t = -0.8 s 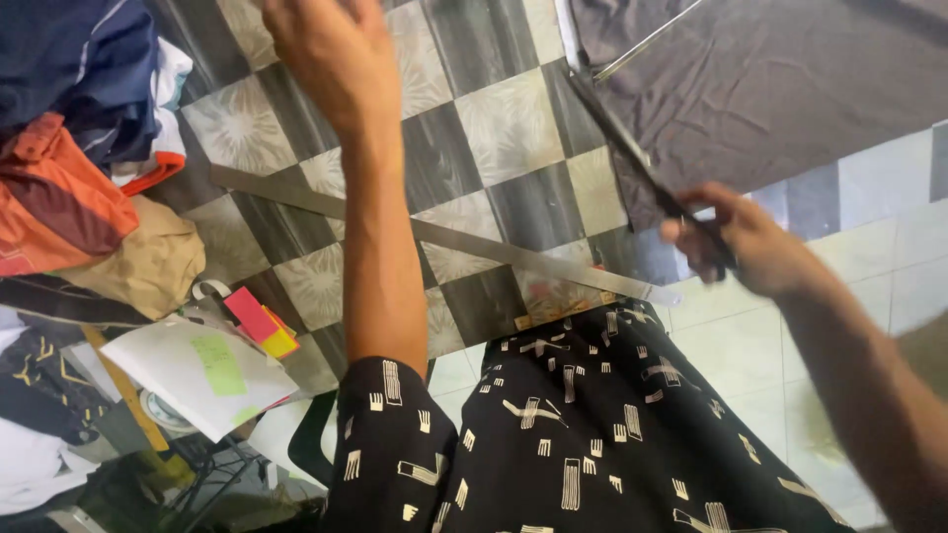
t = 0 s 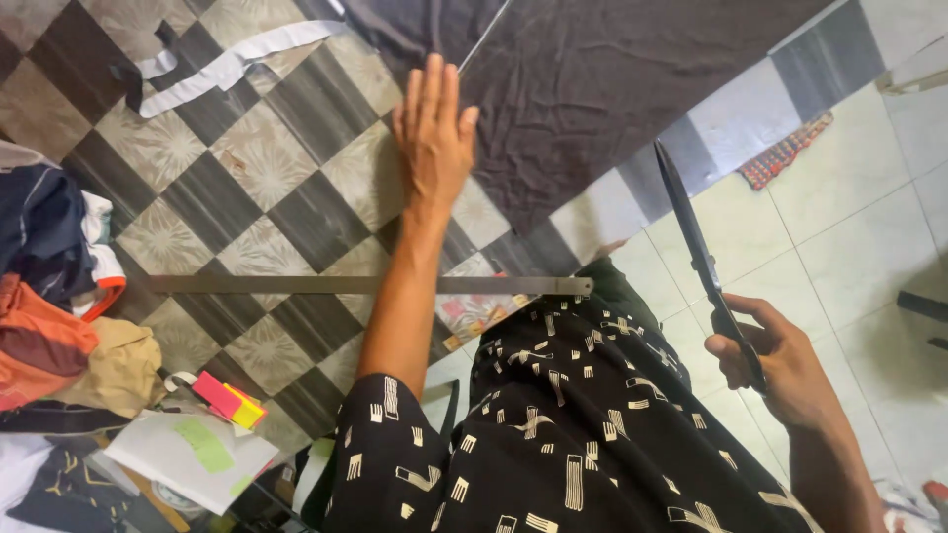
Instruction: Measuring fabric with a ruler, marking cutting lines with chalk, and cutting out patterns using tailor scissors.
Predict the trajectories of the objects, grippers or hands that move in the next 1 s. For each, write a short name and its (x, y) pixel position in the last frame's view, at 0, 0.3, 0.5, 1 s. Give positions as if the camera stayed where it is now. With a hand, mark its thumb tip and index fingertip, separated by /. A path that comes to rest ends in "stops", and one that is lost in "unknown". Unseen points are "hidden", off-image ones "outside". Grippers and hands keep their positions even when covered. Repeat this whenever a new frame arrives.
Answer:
black tailor scissors: (707, 274) (831, 254) outside outside
left hand: (471, 109)/(443, 71) (549, 95)/(533, 61) (694, 22)/outside outside
right hand: (709, 343)/(715, 306) (847, 330)/(843, 290) outside outside

